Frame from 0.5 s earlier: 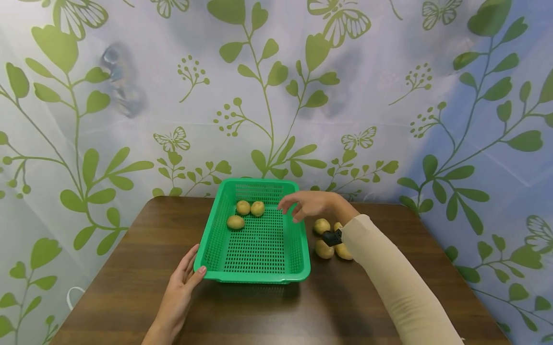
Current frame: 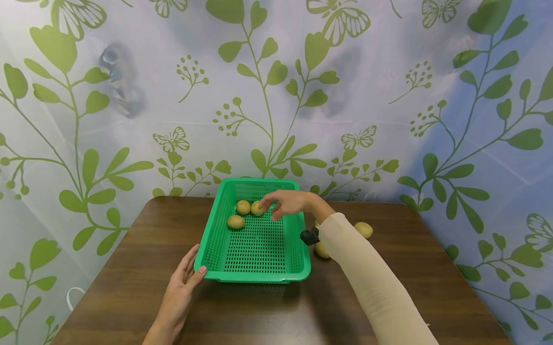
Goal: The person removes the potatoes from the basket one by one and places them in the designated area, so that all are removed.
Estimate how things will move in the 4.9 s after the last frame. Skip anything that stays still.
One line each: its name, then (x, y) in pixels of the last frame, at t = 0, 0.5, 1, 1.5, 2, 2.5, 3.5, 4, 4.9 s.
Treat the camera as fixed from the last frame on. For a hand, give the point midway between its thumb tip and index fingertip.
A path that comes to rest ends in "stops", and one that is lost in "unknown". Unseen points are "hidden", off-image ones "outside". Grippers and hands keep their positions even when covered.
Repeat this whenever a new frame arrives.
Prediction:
yellow potato: (235, 221) (235, 221) (235, 221) (235, 221) (235, 223) (237, 228) (248, 223) (260, 222) (276, 220)
right hand: (269, 215) (254, 218) (241, 220) (238, 221) (238, 223) (237, 229) (249, 225) (260, 224) (276, 221)

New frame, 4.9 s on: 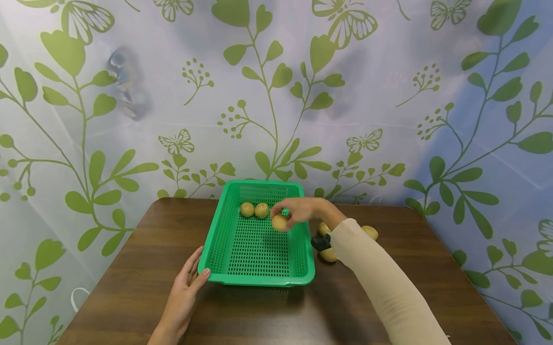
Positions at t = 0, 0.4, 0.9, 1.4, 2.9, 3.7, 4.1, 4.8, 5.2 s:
yellow potato: (280, 223) (287, 223) (296, 223) (308, 224) (352, 240) (373, 247) (376, 252) (378, 257) (378, 257)
right hand: (280, 224) (287, 224) (296, 223) (309, 225) (353, 240) (374, 246) (377, 253) (379, 258) (379, 253)

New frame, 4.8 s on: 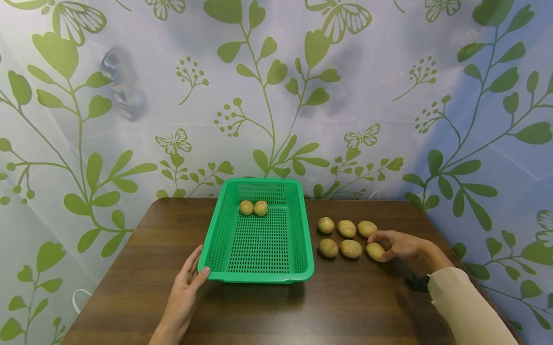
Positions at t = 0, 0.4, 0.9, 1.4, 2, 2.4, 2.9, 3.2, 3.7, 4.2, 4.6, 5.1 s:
right hand: (378, 253) (378, 248) (376, 243) (371, 241) (362, 239) (357, 239) (345, 232) (337, 226) (322, 221) (308, 214) (295, 211) (278, 209)

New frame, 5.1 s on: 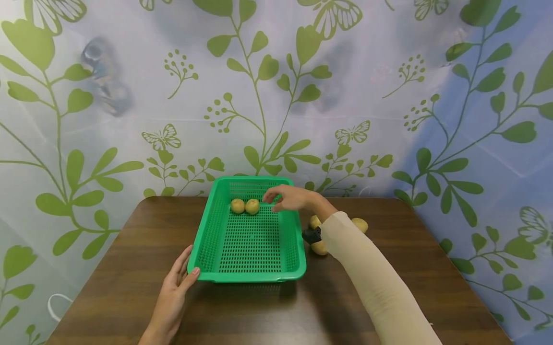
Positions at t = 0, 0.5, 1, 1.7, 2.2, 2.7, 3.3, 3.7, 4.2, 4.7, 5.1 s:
yellow potato: (252, 207) (252, 207) (252, 206) (252, 211) (252, 212) (252, 213) (255, 215) (258, 213) (264, 211) (272, 209) (277, 212)
right hand: (270, 206) (257, 205) (252, 204) (252, 211) (252, 213) (252, 215) (255, 218) (259, 217) (265, 215) (273, 214) (278, 216)

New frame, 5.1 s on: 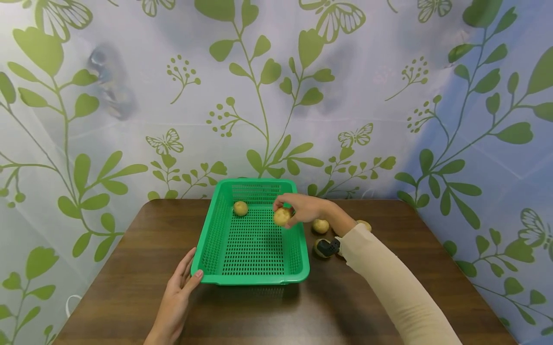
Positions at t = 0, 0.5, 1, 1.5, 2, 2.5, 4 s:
yellow potato: (282, 217) (293, 219) (304, 225) (314, 230) (323, 243) (326, 260) (322, 268)
right hand: (283, 220) (294, 222) (305, 227) (315, 233) (325, 245) (328, 263) (329, 269)

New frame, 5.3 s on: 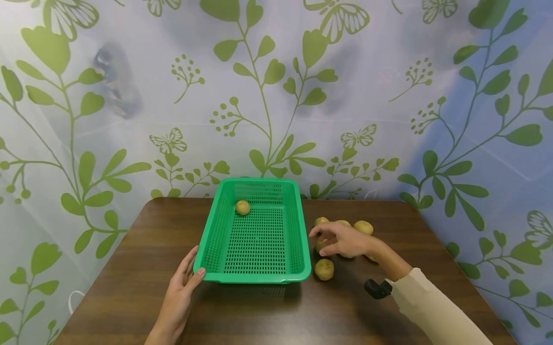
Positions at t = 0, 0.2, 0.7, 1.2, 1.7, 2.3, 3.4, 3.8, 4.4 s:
right hand: (318, 246) (315, 237) (295, 221) (276, 209) (261, 204) (247, 205) (244, 211) (244, 215) (245, 210)

